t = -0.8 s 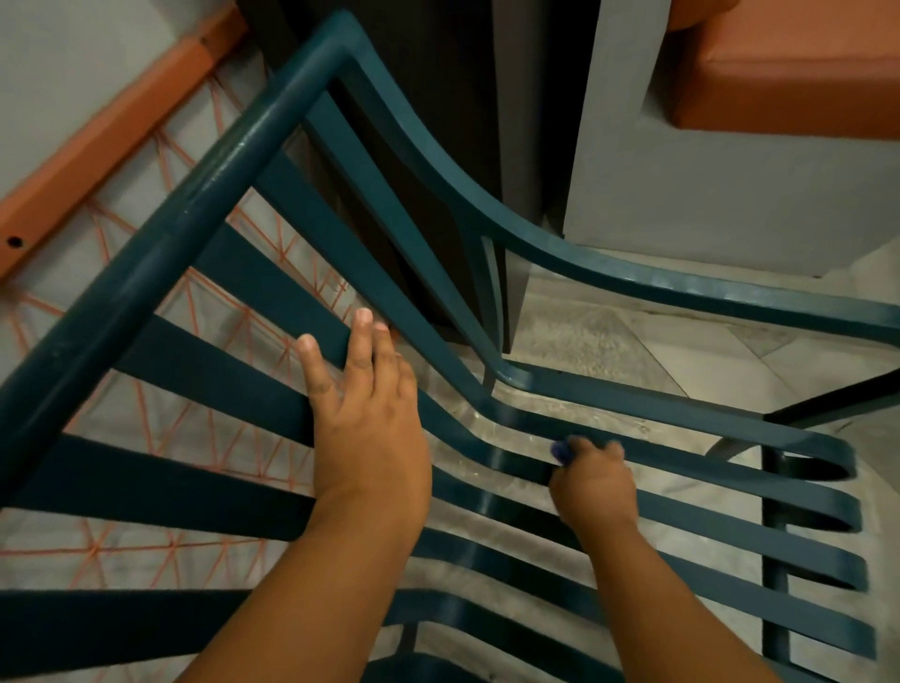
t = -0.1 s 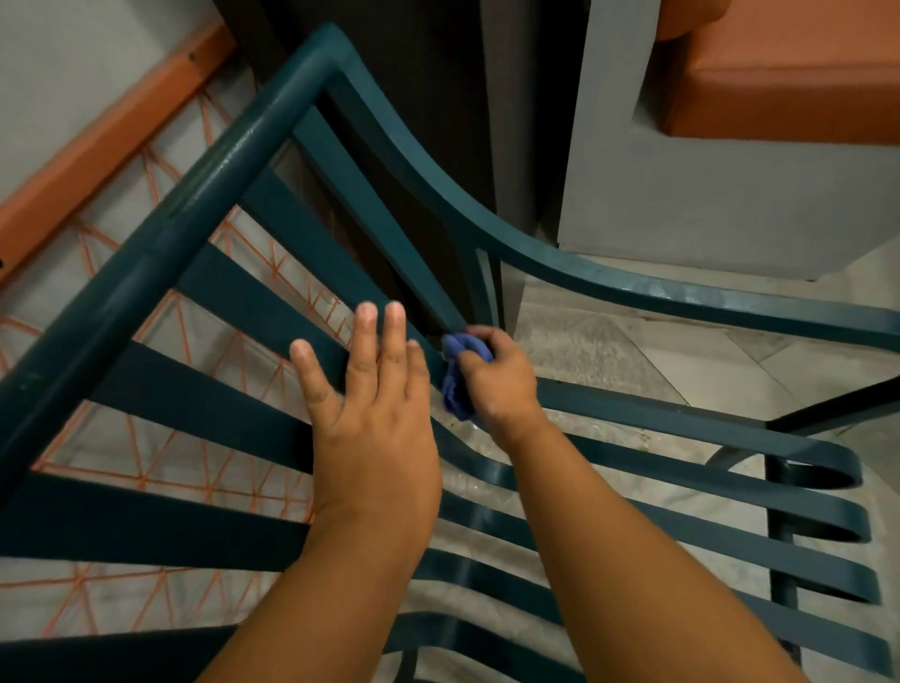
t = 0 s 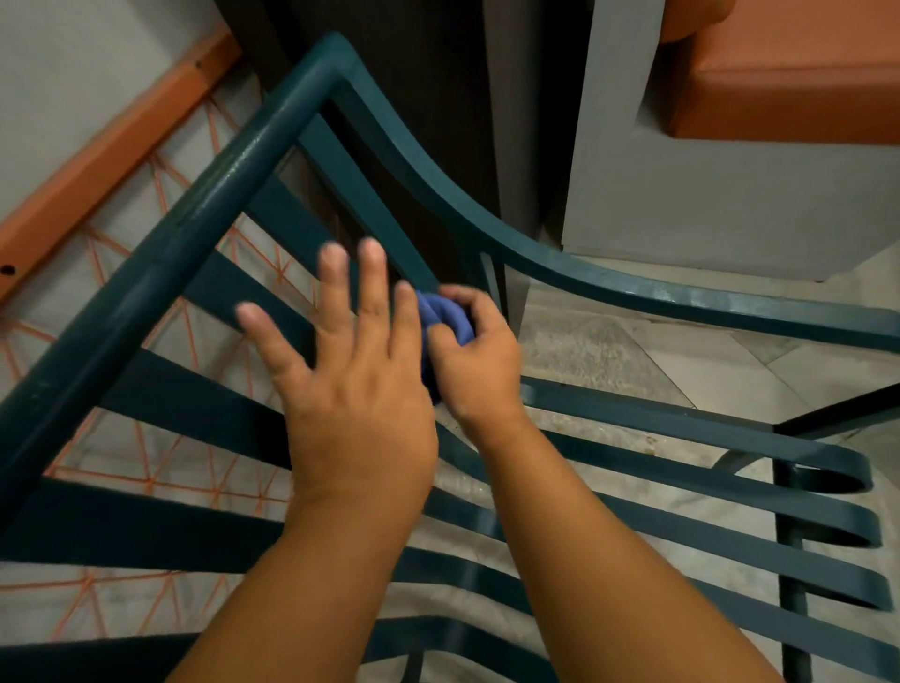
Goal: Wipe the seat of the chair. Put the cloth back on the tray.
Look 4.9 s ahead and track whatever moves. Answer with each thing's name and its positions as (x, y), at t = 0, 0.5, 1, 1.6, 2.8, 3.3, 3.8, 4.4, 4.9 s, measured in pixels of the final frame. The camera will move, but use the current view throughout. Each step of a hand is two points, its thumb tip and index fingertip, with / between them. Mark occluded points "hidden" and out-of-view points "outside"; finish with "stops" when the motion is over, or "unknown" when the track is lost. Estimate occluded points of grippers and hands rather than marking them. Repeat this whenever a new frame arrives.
blue cloth: (444, 321) (387, 210) (501, 378) (600, 399) outside hidden hidden hidden hidden
left hand: (415, 361)/(405, 262) (228, 197)/(183, 138) (379, 272)/(335, 161) (438, 357)/(427, 285) (755, 590)/(700, 543) unknown
right hand: (428, 322)/(432, 294) (369, 256)/(380, 180) (501, 403)/(513, 356) (605, 446)/(597, 381) unknown

